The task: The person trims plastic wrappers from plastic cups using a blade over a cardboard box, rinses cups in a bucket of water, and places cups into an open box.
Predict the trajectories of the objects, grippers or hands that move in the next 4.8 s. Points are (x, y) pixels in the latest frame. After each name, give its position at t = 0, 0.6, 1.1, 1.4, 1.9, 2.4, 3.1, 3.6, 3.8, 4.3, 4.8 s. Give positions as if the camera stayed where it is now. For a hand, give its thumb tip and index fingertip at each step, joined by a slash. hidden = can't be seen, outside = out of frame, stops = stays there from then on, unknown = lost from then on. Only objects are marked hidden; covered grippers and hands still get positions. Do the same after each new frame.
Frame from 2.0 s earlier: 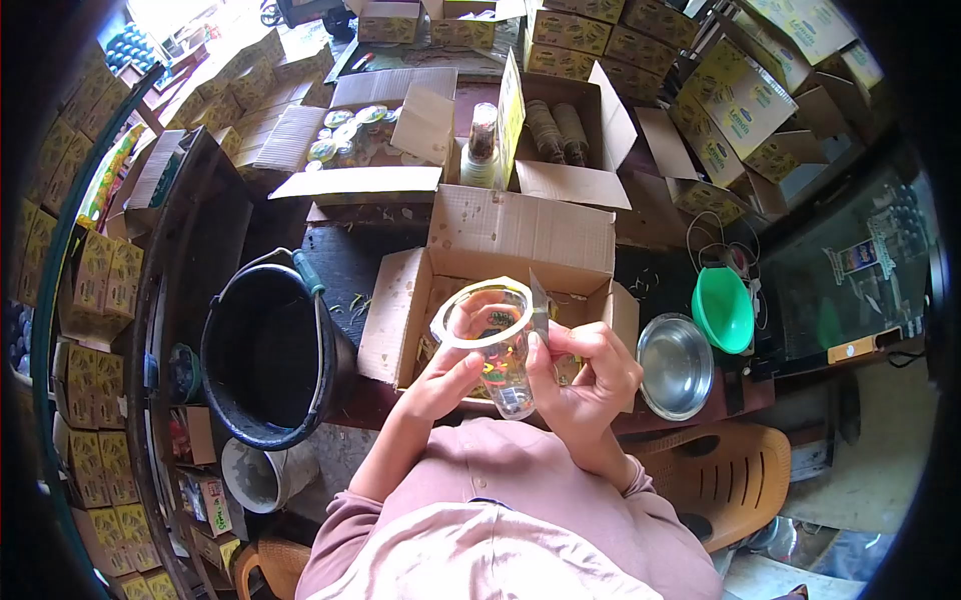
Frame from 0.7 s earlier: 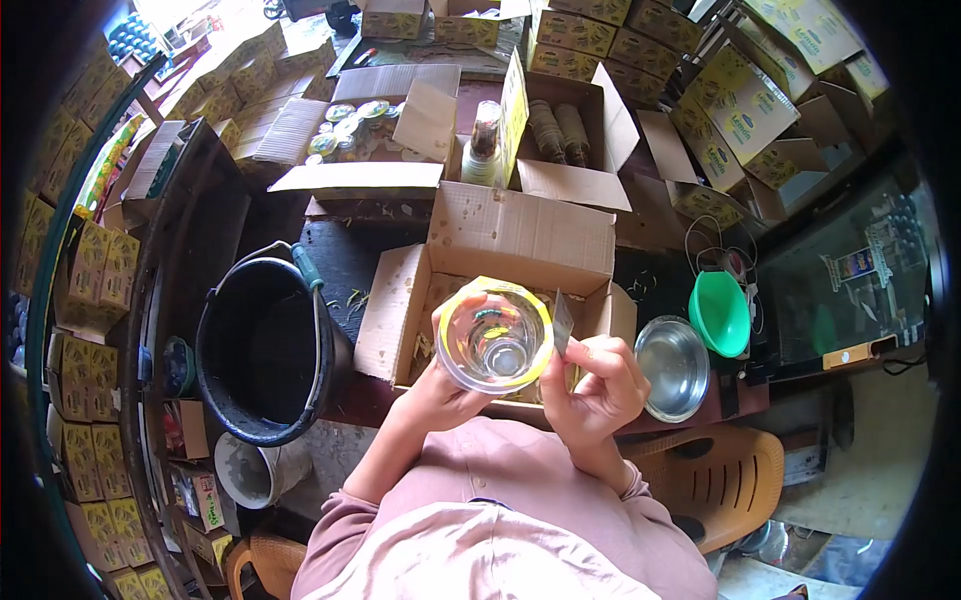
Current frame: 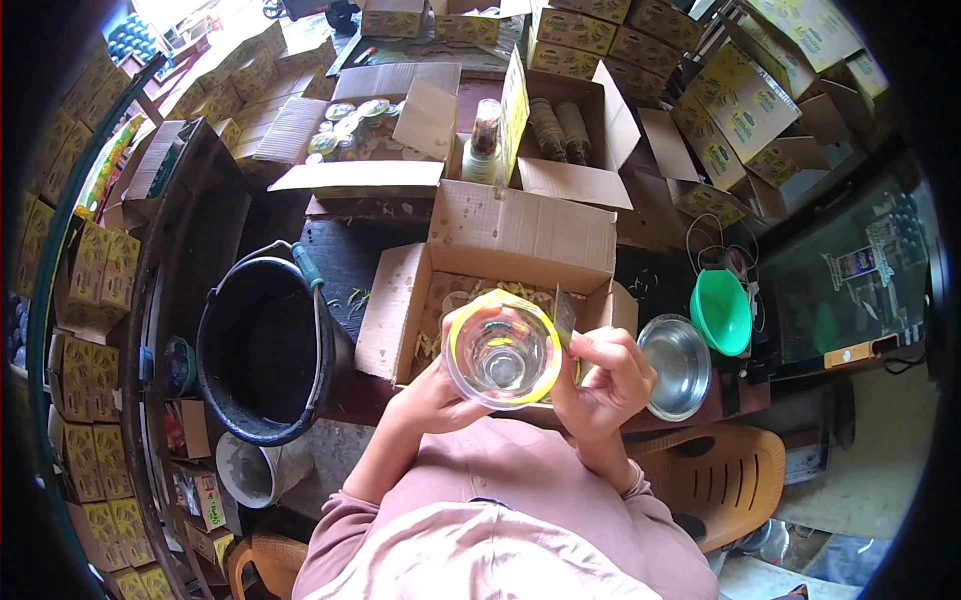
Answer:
clear plastic cup with yellow rim: (502, 354) (494, 357) (492, 337) (491, 329) (491, 337) (496, 349) (493, 328) (493, 337) (496, 341) (489, 333) (488, 332)
flat metal blade: (565, 316) (550, 324) (555, 306) (554, 297) (549, 309) (551, 309) (541, 316) (547, 316) (548, 315) (551, 310) (543, 320)
left hand: (502, 400)/(506, 331) (494, 405)/(497, 314) (512, 388)/(496, 296) (495, 363)/(494, 292) (516, 378)/(489, 300) (513, 390)/(493, 313) (503, 366)/(490, 287) (517, 376)/(494, 303) (514, 380)/(495, 307) (508, 371)/(489, 297) (514, 370)/(492, 295)
right hand: (554, 345)/(569, 342) (549, 346)/(562, 341) (548, 339)/(562, 333) (544, 332)/(561, 325) (543, 339)/(558, 332) (546, 340)/(558, 328) (537, 345)/(550, 338) (543, 342)/(557, 337) (545, 342)/(556, 333) (539, 344)/(555, 338) (529, 349)/(549, 346)

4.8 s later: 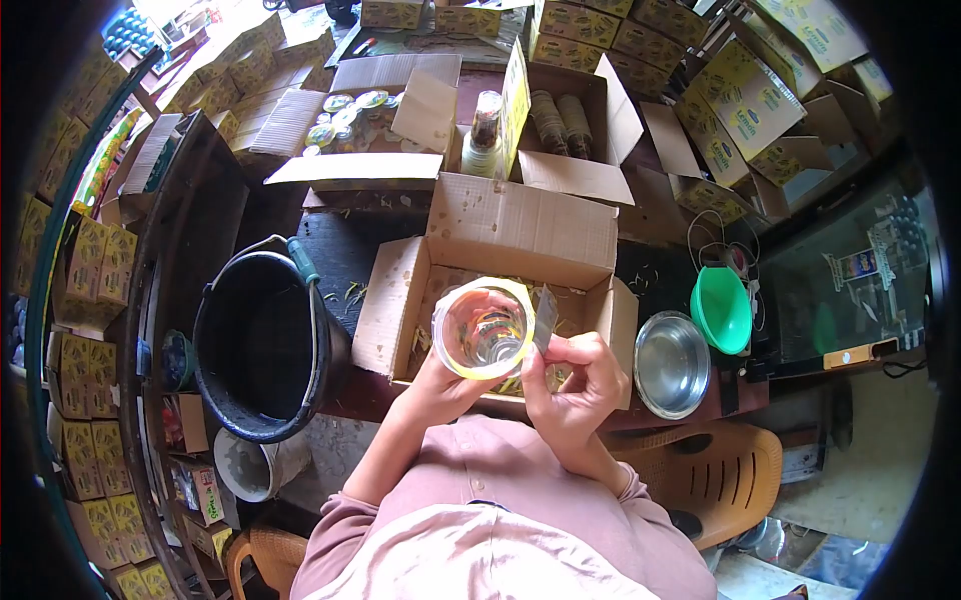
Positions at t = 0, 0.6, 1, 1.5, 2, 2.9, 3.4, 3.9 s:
clear plastic cup with yellow rim: (486, 331) (485, 333) (488, 339) (492, 349) (486, 345) (489, 357) (487, 353) (482, 338)
left hand: (513, 371)/(491, 293) (506, 376)/(485, 300) (505, 376)/(485, 305) (510, 392)/(499, 318) (503, 390)/(488, 312) (500, 402)/(500, 320) (505, 397)/(510, 321) (504, 380)/(492, 304)

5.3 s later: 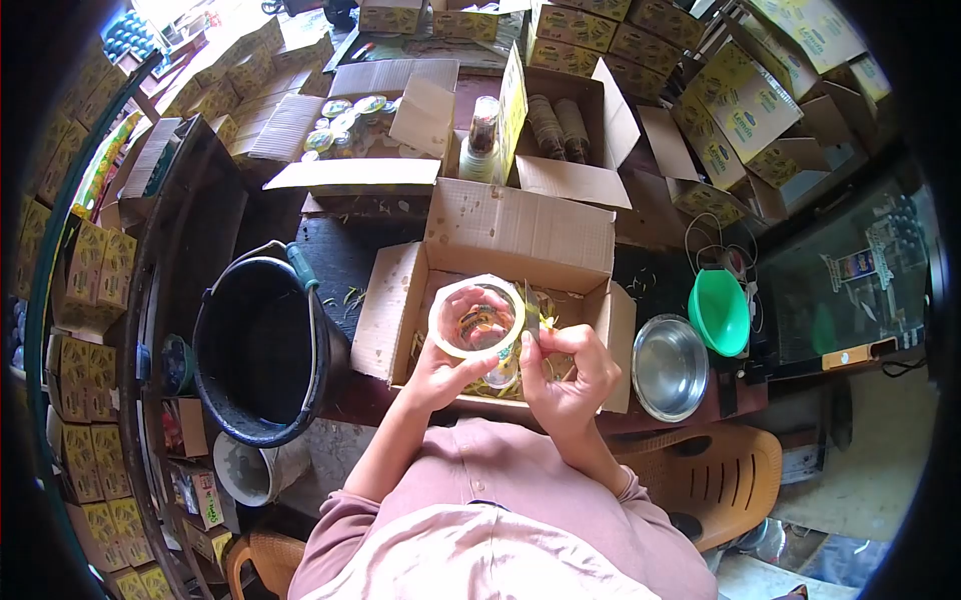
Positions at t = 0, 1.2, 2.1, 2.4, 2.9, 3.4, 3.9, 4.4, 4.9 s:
clear plastic cup with yellow rim: (480, 325) (473, 319) (487, 334) (486, 336) (500, 349) (491, 343) (501, 354) (472, 318) (456, 297)
flat metal blade: (532, 313) (521, 322) (545, 315) (546, 321) (558, 314) (550, 326) (550, 319) (536, 312) (553, 321)
left hand: (497, 359)/(481, 287) (502, 352)/(464, 289) (516, 376)/(480, 295) (514, 377)/(478, 297) (511, 390)/(491, 310) (513, 386)/(486, 303) (515, 398)/(500, 319) (519, 358)/(478, 279) (513, 353)/(459, 263)
right hand: (528, 339)/(543, 341) (521, 350)/(527, 352) (536, 341)/(552, 339) (538, 348)/(553, 347) (549, 342)/(564, 335) (543, 350)/(558, 347) (545, 340)/(558, 337) (533, 339)/(545, 335) (548, 347)/(561, 326)

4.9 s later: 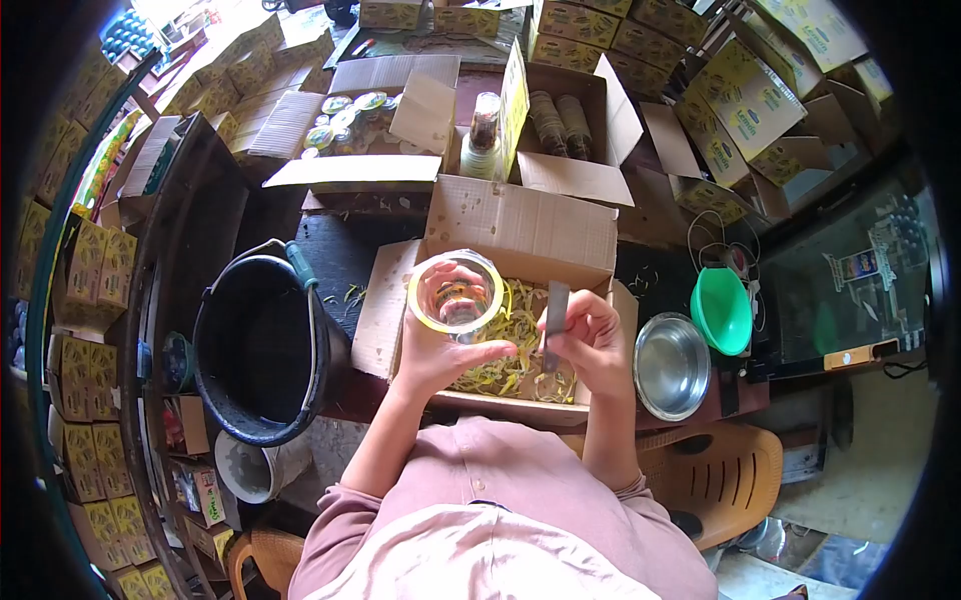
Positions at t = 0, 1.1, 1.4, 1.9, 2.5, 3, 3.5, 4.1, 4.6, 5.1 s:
clear plastic cup with yellow rim: (456, 297) (459, 303) (468, 312) (480, 319) (476, 316) (481, 323) (481, 320) (478, 316) (483, 323) (482, 325)
flat metal blade: (554, 322) (520, 297) (523, 299) (539, 292) (535, 315) (539, 311) (537, 299) (532, 301) (543, 297) (539, 308)
left hand: (513, 354)/(460, 263) (497, 333)/(450, 274) (508, 340)/(458, 282) (514, 355)/(472, 287) (508, 347)/(466, 287) (512, 356)/(470, 292) (508, 349)/(471, 288) (505, 344)/(468, 290) (507, 352)/(470, 292) (506, 358)/(471, 296)
right hand: (549, 349)/(562, 327) (512, 326)/(527, 322) (513, 327)/(526, 323) (532, 319)/(545, 315) (524, 341)/(540, 340) (529, 341)/(544, 337) (530, 331)/(542, 326) (525, 330)/(537, 331) (534, 326)/(547, 324) (534, 338)/(546, 335)

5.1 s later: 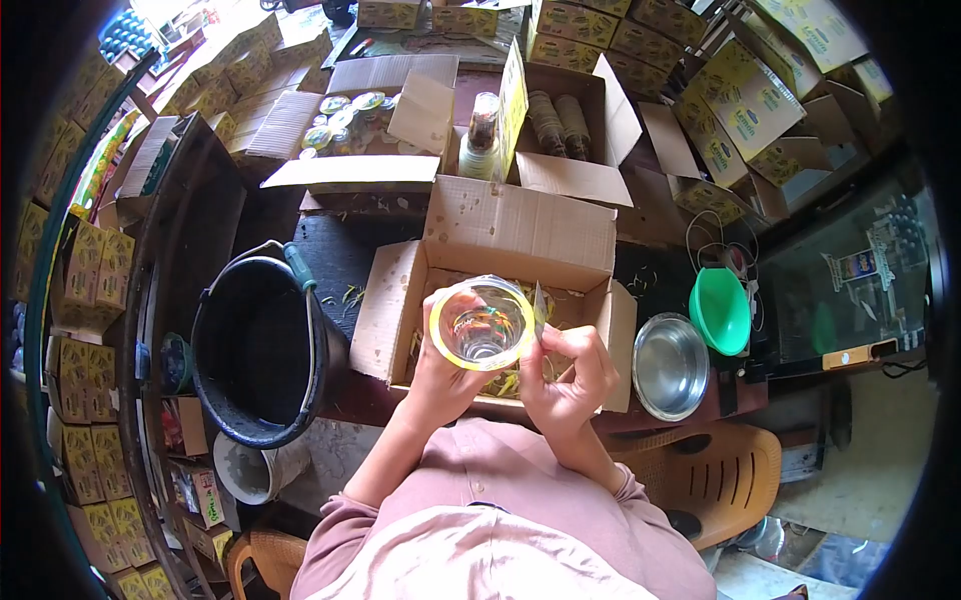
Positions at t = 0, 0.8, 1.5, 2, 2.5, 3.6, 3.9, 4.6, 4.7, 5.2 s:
clear plastic cup with yellow rim: (482, 327) (489, 330) (486, 326) (482, 326) (481, 327) (496, 348) (497, 355) (493, 356) stops
flat metal blade: (539, 310) (543, 320) (545, 330) (536, 324) (537, 320) (546, 316) (542, 318) stops
left hand: (506, 360)/(471, 298) (521, 364)/(483, 290) (515, 361)/(480, 291) (516, 365)/(474, 291) (515, 371)/(469, 291) (518, 400)/(489, 307) (513, 408)/(500, 316) (488, 408)/(477, 314) (486, 408)/(485, 313) (484, 419)/(474, 311)

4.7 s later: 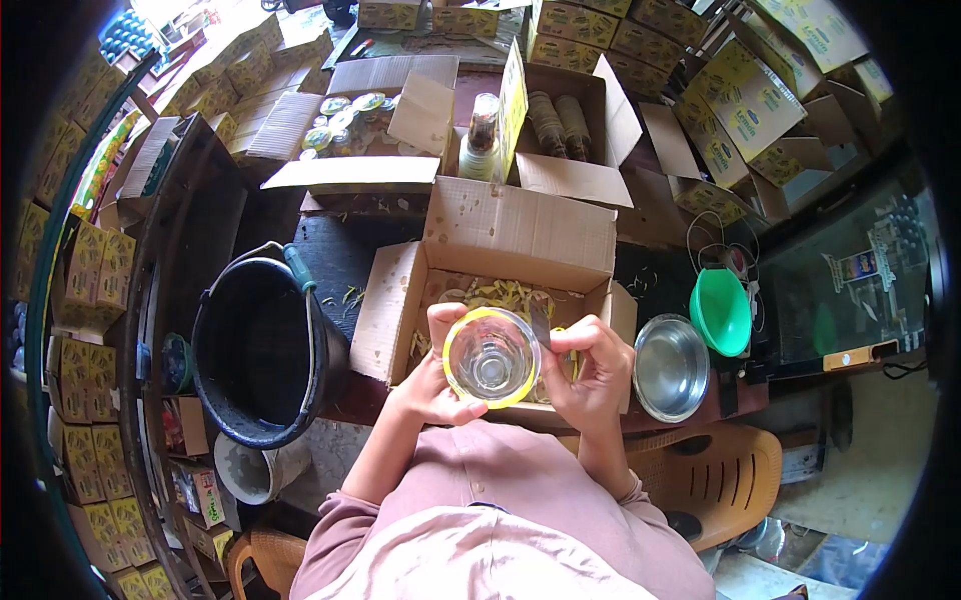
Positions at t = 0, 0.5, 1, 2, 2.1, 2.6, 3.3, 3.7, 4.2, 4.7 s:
clear plastic cup with yellow rim: (491, 358) (492, 365) (477, 363) (474, 328) (472, 327) (469, 324) (466, 311) (454, 298) (441, 304) (373, 279)
flat metal blade: (539, 322) (536, 321) (573, 311) (515, 351) (518, 353) (561, 315) (545, 327) (491, 332) (553, 323) (556, 328)
left hand: (484, 409)/(483, 315) (482, 420)/(473, 313) (409, 368)/(470, 298) (398, 306)/(453, 277) (393, 311)/(446, 276) (472, 324)/(444, 277) (427, 298)/(432, 273) (394, 313)/(423, 269) (465, 338)/(404, 272) (402, 291)/(343, 250)
right hand: (539, 348)/(551, 345) (538, 346)/(548, 341) (559, 333)/(576, 325) (515, 355)/(523, 325) (518, 356)/(527, 326) (560, 342)/(581, 313) (533, 349)/(559, 308) (500, 353)/(516, 323) (552, 333)/(570, 305) (555, 340)/(572, 314)

